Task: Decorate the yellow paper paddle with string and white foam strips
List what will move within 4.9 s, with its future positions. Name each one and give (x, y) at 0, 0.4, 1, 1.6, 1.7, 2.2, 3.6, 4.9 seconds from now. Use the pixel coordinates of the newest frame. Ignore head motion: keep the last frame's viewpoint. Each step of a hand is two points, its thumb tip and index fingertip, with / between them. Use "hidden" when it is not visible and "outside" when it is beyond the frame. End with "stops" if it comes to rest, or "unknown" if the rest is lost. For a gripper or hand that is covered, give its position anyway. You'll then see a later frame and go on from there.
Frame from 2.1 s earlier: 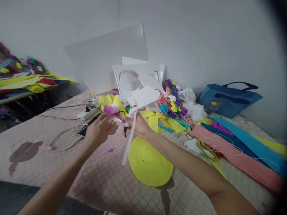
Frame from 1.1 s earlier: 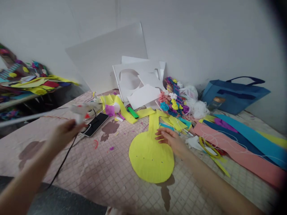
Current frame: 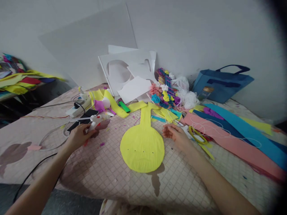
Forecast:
left hand: (95, 131)/(92, 127) (86, 135)/(86, 134) (139, 118)/(138, 117) (136, 124)/(134, 124) (136, 125)/(134, 124) (136, 125)/(134, 126) stops
right hand: (168, 126)/(165, 128) (168, 126)/(166, 127) (166, 130)/(164, 131) (199, 124)/(198, 120) (202, 124)/(199, 120) (177, 122)/(176, 123) (158, 132)/(156, 131) unknown

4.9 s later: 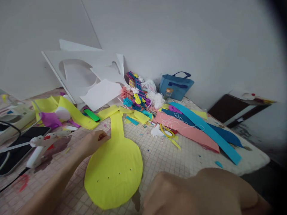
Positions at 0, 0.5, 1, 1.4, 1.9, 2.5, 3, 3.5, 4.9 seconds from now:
yellow paper paddle: (115, 165) (115, 165) (115, 165) (115, 165) (115, 165) (115, 165) (115, 165) (115, 165) (111, 179)
short yellow paper strip: (108, 112) (108, 112) (105, 112) (95, 112) (105, 109) stops
left hand: (109, 137)/(106, 140) (109, 137)/(106, 141) (108, 138)/(107, 141) (108, 138)/(108, 141) (108, 138)/(108, 141) (109, 138)/(108, 141) (109, 140)/(107, 141) (110, 140)/(108, 142) (115, 137)/(110, 130)

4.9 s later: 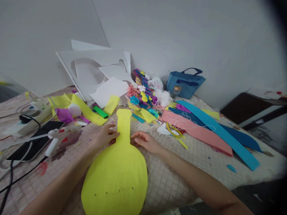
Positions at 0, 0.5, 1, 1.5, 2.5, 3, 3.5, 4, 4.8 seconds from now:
yellow paper paddle: (117, 173) (116, 166) (118, 166) (115, 169) stops
short turquoise paper strip: (138, 118) (138, 118) (138, 118) (138, 118) (136, 117) (137, 123) (138, 127) (142, 124) (139, 130)
left hand: (121, 133)/(116, 127) (118, 131)/(115, 126) (114, 128)/(113, 128) (113, 130)/(114, 131) (120, 133)/(121, 133) (137, 127)/(135, 124) (137, 126)/(134, 128) (136, 127)/(133, 128) (133, 129)/(133, 128)
right hand: (134, 140)/(132, 139) (133, 146)/(132, 143) (134, 145)/(131, 140) (145, 123)/(144, 124) (141, 119)/(140, 118) (141, 128)/(142, 131) (141, 130)/(143, 131) (145, 126)/(147, 128) (143, 130)/(143, 128)

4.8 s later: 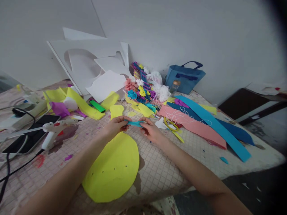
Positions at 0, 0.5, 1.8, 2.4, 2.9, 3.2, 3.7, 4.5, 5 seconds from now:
yellow paper paddle: (112, 162) (112, 162) (101, 150) (104, 142) stops
short turquoise paper strip: (135, 124) (133, 123) (140, 123) (137, 128) (140, 134) (140, 135) (141, 136) (141, 135) (143, 146)
red and yellow scissors: (170, 124) (170, 124) (170, 124) (170, 124) (170, 124) (170, 124) (170, 121) (156, 139) (159, 138)
long pink paper strip: (193, 125) (193, 125) (193, 125) (193, 125) (197, 123) (195, 114) (212, 117) stops
left hand: (130, 123)/(130, 122) (128, 123)/(127, 123) (131, 160)/(136, 152) (135, 128)/(132, 129) (137, 133)/(134, 136) (137, 133)/(135, 136) (138, 134)/(135, 137) (138, 134)/(133, 137) (140, 141)/(139, 138)
right hand: (140, 124)/(140, 122) (145, 122)/(143, 120) (144, 125)/(147, 127) (149, 124)/(147, 124) (180, 116)/(177, 113) (188, 106)/(186, 105) (170, 119)/(173, 116) (159, 141)/(160, 135) (181, 114)/(180, 115)

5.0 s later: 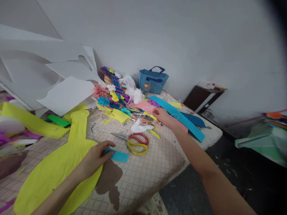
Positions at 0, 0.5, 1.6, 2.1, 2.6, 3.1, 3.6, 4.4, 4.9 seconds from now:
short turquoise paper strip: (117, 155) (118, 157) (119, 158) (120, 158) (119, 157) (118, 154) (116, 150) (113, 148) (112, 148)
white string: (155, 110) hidden (158, 91) (145, 108) stops
long turquoise paper strip: (180, 116) (180, 116) (180, 116) (180, 116) (156, 98) (163, 104) (180, 116) stops
folded turquoise paper scrap: (126, 112) (126, 112) (126, 112) (126, 112) (126, 112) (126, 112) (126, 112) (122, 121) (122, 120)
left hand: (114, 151)/(114, 147) (113, 155)/(117, 150) (112, 156)/(117, 150) (114, 155)/(118, 150) (114, 155)/(117, 150) (115, 150)/(116, 147) (114, 146)/(110, 152) (112, 145)/(108, 151) (111, 145)/(108, 151)

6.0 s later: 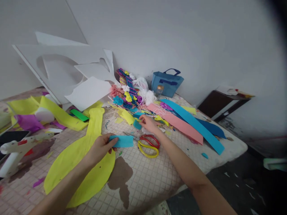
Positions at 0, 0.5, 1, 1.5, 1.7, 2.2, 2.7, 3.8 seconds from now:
short turquoise paper strip: (122, 142) (129, 129) (128, 127) (128, 126) (126, 127) (120, 125) stops
long turquoise paper strip: (195, 122) (195, 122) (195, 122) (195, 122) (195, 122) (195, 122) (195, 122) (189, 100)
yellow paper scrap: (127, 116) (127, 116) (127, 116) (120, 112) (115, 113) (117, 115) stops
left hand: (120, 139)/(117, 144) (125, 126)/(122, 130) (131, 123)/(135, 122) (127, 125)/(131, 126) (124, 126)/(128, 125) (123, 142)/(127, 139) (120, 149)/(124, 148) (121, 148)/(124, 144)
right hand: (140, 123)/(139, 120) (146, 119)/(145, 121) (155, 115)/(156, 117) (156, 130)/(156, 129) (154, 129)/(154, 130) (151, 126)/(151, 126) (150, 118)/(149, 120) (187, 93)/(185, 92)

